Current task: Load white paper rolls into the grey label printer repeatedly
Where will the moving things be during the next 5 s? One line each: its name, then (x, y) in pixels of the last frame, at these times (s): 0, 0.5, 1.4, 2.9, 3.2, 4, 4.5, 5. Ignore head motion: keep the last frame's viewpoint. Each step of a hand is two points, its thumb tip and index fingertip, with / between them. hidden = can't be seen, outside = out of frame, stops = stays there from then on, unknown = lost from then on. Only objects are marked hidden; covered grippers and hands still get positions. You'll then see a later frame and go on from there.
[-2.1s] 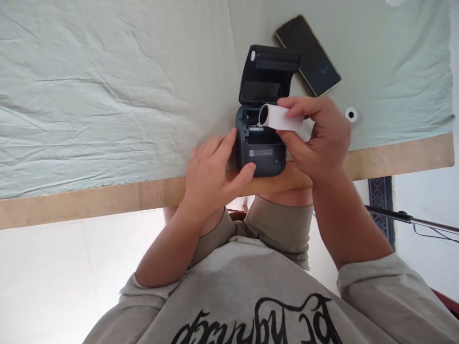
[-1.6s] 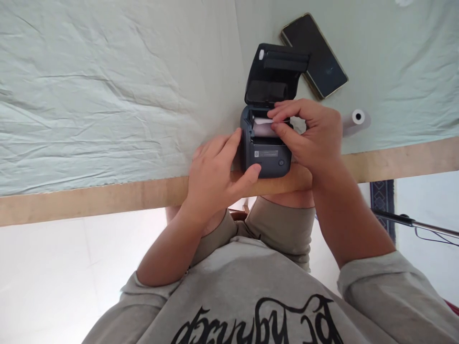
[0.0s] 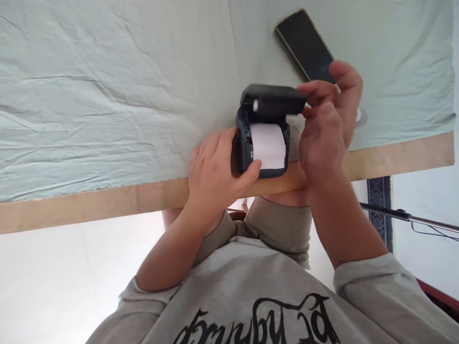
white paper roll with wide core: (268, 141) (268, 155) stops
left hand: (256, 160)/(241, 133) (260, 166)/(252, 127) (262, 179)/(239, 130) (232, 160)/(225, 148) (225, 157)/(221, 155) (234, 162)/(201, 195) (219, 153)/(212, 176) (228, 153)/(215, 181)
right hand: (316, 112)/(321, 70) (279, 130)/(280, 103) (288, 134)/(277, 101) (292, 130)/(278, 104) stops

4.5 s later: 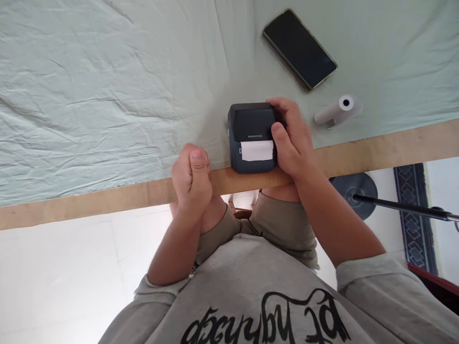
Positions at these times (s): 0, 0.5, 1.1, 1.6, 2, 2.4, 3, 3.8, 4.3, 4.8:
white paper roll with wide core: (257, 150) (257, 150) (257, 150) (257, 150) (257, 150) (257, 150) (257, 150) (257, 150) (249, 132) (292, 123)
left hand: (201, 149)/(204, 172) (211, 149)/(208, 176) (209, 148)/(221, 153) (260, 173)/(228, 128) (257, 172)/(230, 127) (254, 175)/(232, 128) (246, 158)/(226, 128) (248, 160)/(228, 132) (247, 160)/(227, 132) (232, 152)/(229, 131)
right hand: (274, 125)/(263, 104) (273, 125)/(264, 104) (271, 125)/(265, 104) (271, 127)/(265, 103) (273, 126)/(266, 99) (267, 131)/(267, 95) (257, 140)/(263, 102) (265, 105)/(279, 118) (245, 129)/(254, 122) unknown

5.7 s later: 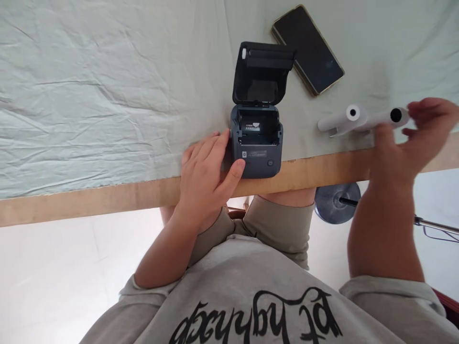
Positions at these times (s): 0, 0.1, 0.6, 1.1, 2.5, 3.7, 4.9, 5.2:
grey label printer: (257, 140) (257, 139) (257, 140) (257, 140) (255, 141) (259, 159) (258, 141) (259, 141)
white paper roll with narrow core: (341, 119) (341, 119) (341, 120) (299, 133) (257, 139) (265, 155) (261, 155) (261, 155)
left hand: (243, 159)/(234, 133) (243, 159)/(233, 133) (241, 159)/(232, 135) (242, 161)/(236, 135) (232, 151)/(228, 129) (293, 91)/(282, 108) (258, 180)/(233, 129) (260, 181)/(230, 130)
right hand: (362, 125)/(406, 107) (366, 125)/(422, 104) (322, 133)/(341, 101) (289, 145)/(294, 121) (262, 153)/(258, 157) (269, 162)/(263, 169) (280, 143)/(280, 117) (281, 143)/(279, 116)

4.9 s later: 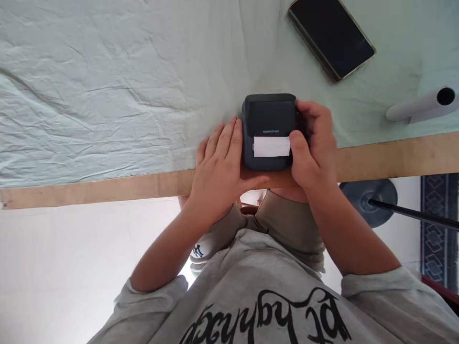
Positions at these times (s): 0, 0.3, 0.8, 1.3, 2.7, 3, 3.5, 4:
white paper roll with narrow core: (271, 146) (271, 146) (271, 146) (271, 146) (362, 89) (378, 107) (344, 106) (344, 106)
left hand: (269, 173)/(244, 122) (272, 174)/(242, 123) (267, 168)/(244, 124) (263, 159)/(240, 124) (246, 154)/(245, 134) (247, 155)/(246, 132) (249, 153)/(247, 129) (251, 152)/(249, 129)
right hand: (292, 134)/(293, 107) (293, 134)/(292, 106) (287, 143)/(292, 105) (284, 140)/(294, 108) (389, 71)/(356, 75) (338, 115)/(364, 106) (385, 122)/outside unknown

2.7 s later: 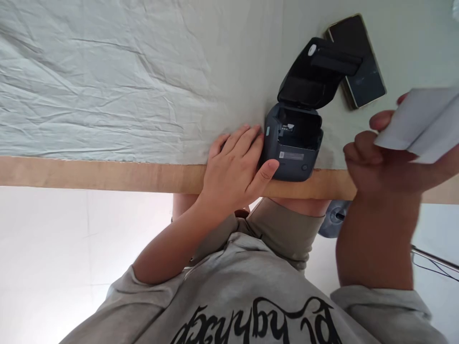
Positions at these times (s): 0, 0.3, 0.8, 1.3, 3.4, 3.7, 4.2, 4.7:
grey label printer: (293, 140) (297, 140) (299, 138) (297, 139) (304, 139) (296, 161) (297, 166) (299, 138)
white paper roll with wide core: (427, 145) (427, 145) (427, 145) hidden (301, 152) (308, 156) (300, 155) (300, 155)
white paper roll with narrow core: (423, 122) (395, 140) (365, 132) stops
right hand: (447, 112)/(397, 107) (355, 139)/(377, 136) (388, 152)/outside unknown

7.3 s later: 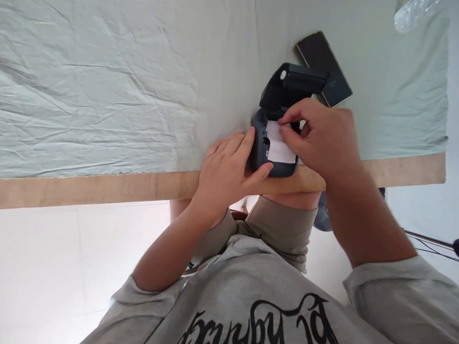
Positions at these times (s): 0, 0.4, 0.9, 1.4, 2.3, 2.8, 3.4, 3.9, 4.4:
white paper roll with wide core: (280, 140) (281, 138) (389, 143) (365, 127) (373, 125) stops
white paper roll with narrow core: (336, 128) (336, 128) (336, 128) (336, 128) (327, 127) (287, 118) (280, 137) (280, 143) (279, 153)
left hand: (270, 163)/(256, 130) (273, 166)/(256, 131) (272, 162)/(255, 130) (270, 161)/(256, 130) (267, 161)/(258, 130) (265, 164)/(257, 129) (269, 151)/(258, 127) (274, 150)/(260, 120) (275, 152)/(261, 119)
right hand: (279, 126)/(286, 121) (280, 140)/(277, 126) (382, 138)/(387, 136) (342, 140)/(374, 117) (317, 137)/(325, 113) (282, 127)/(287, 119) (284, 151)/(278, 158) (308, 139)/(319, 106) (324, 122)/(320, 96)

